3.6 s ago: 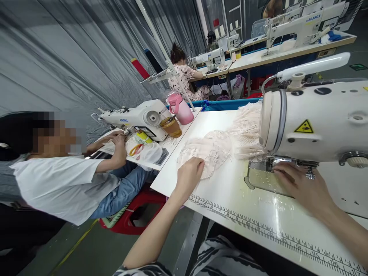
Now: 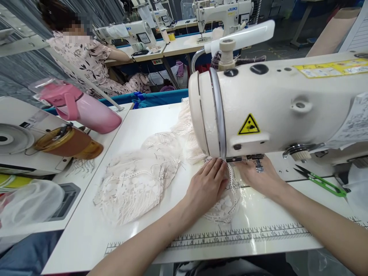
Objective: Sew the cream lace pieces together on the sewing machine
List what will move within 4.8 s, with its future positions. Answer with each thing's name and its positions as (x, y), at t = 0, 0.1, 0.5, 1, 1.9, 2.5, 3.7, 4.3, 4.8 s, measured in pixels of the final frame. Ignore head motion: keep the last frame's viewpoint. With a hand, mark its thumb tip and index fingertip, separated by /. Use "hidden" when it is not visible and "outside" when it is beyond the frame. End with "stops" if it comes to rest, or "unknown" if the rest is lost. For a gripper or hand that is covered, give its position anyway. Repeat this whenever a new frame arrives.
cream lace piece: (225, 195) (226, 196) (220, 186) (224, 185) (220, 175) (223, 176) (220, 174) (223, 173) (225, 173)
left hand: (227, 178)/(228, 163) (228, 179)/(227, 163) (232, 222)/(225, 213) (224, 211)/(223, 201) (219, 192)/(228, 186) (216, 189)/(231, 180) (208, 184)/(220, 175) (218, 182)/(223, 166) (222, 183)/(226, 165)

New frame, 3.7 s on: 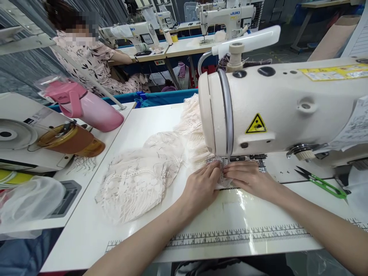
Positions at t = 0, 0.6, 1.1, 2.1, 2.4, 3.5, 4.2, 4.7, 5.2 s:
cream lace piece: (221, 173) (225, 173) (227, 173) (221, 171) (220, 170) (226, 169) (224, 169) (221, 163) (220, 162)
left hand: (210, 183)/(222, 175) (219, 182)/(225, 166) (223, 182)/(228, 165) (212, 178)/(222, 171) (214, 177)/(223, 165) (222, 179)/(227, 166) (220, 181)/(227, 170) (216, 176)/(222, 167) (214, 174)/(220, 164)
right hand: (231, 179)/(224, 178) (235, 172)/(227, 172) (237, 169)/(230, 166) (231, 174)/(225, 176) (231, 175)/(224, 177) (236, 171)/(228, 168) (236, 169)/(230, 167) (230, 174)/(223, 177) (232, 173)/(223, 173)

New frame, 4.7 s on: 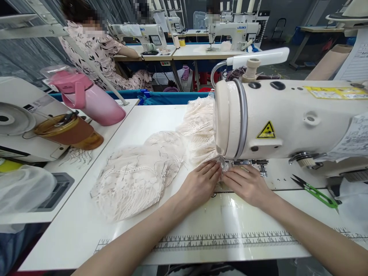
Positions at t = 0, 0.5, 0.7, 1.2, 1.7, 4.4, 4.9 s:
cream lace piece: (222, 166) (221, 165) (221, 165) (221, 164) (222, 163) (215, 149) (215, 149)
cream lace piece: hidden hidden hidden hidden hidden (124, 181) (188, 197)
left hand: (217, 178)/(223, 170) (215, 177)/(221, 167) (216, 177)/(221, 167) (219, 179)/(225, 167) (220, 180)/(226, 169) (154, 183)/(150, 168) (196, 201)/(203, 199)
right hand: (231, 177)/(224, 179) (233, 176)/(224, 176) (235, 176)/(225, 174) (239, 174)/(227, 169) (234, 175)/(226, 168) (238, 172)/(237, 167) (238, 171)/(235, 166)

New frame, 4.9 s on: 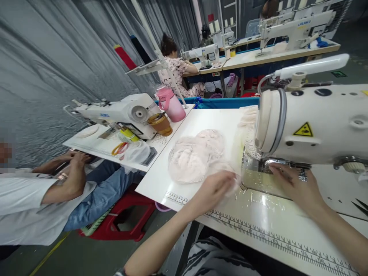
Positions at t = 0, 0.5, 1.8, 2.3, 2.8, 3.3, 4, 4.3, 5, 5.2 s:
cream lace piece: (224, 176) (249, 196) (256, 190) (258, 181) (257, 179) (258, 178) (247, 167) (253, 169) (256, 172) (255, 173)
left hand: (230, 180)/(236, 182) (247, 188)/(255, 189) (260, 178)/(265, 170) (256, 174)/(263, 166) (256, 173)/(263, 167) (256, 172)/(262, 166) (231, 178)/(238, 178) (250, 174)/(251, 169) (249, 172)/(261, 168) (248, 175)/(261, 167)
right hand: (272, 170)/(270, 167) (270, 180)/(256, 176) (276, 178)/(263, 176) (275, 177)/(261, 171) (279, 178)/(262, 171) (275, 177)/(262, 170) (271, 179)/(259, 172) (268, 176)/(261, 176) (268, 177)/(258, 174) (267, 177)/(256, 173)

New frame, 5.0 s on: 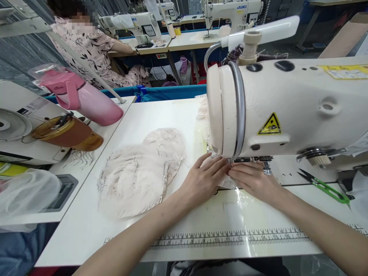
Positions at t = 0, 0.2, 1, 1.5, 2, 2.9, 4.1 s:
left hand: (217, 175)/(229, 167) (216, 178)/(229, 166) (221, 178)/(229, 166) (223, 178)/(231, 170) (220, 176)/(222, 174) (222, 176)/(225, 165) (225, 176)/(228, 171)
right hand: (237, 175)/(227, 174) (236, 176)/(225, 174) (240, 172)/(231, 172) (240, 172)/(231, 170) (234, 175)/(227, 176) (237, 174)/(229, 172) (237, 170)/(232, 167)

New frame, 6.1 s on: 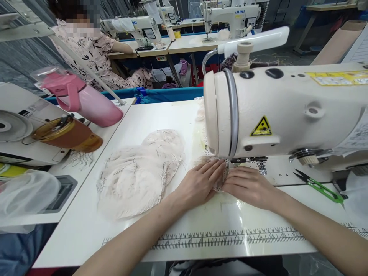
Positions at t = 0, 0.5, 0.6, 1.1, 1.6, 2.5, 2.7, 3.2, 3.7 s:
cream lace piece: (217, 172) (216, 172) (216, 172) (219, 170) (221, 171) (218, 166) (217, 166) (215, 162) (211, 160)
left hand: (217, 185)/(225, 167) (211, 178)/(223, 166) (212, 178)/(223, 166) (221, 181)/(224, 164) (222, 183)/(226, 165) (217, 174)/(221, 173) (216, 172)/(220, 171) (216, 172)/(221, 167) (219, 175)/(225, 164)
right hand: (230, 186)/(223, 190) (225, 184)/(221, 190) (226, 184)/(222, 189) (234, 180)/(229, 185) (236, 174)/(234, 174) (231, 177)/(224, 177) (231, 175)/(223, 176) (234, 168)/(227, 170) (238, 164)/(230, 165)

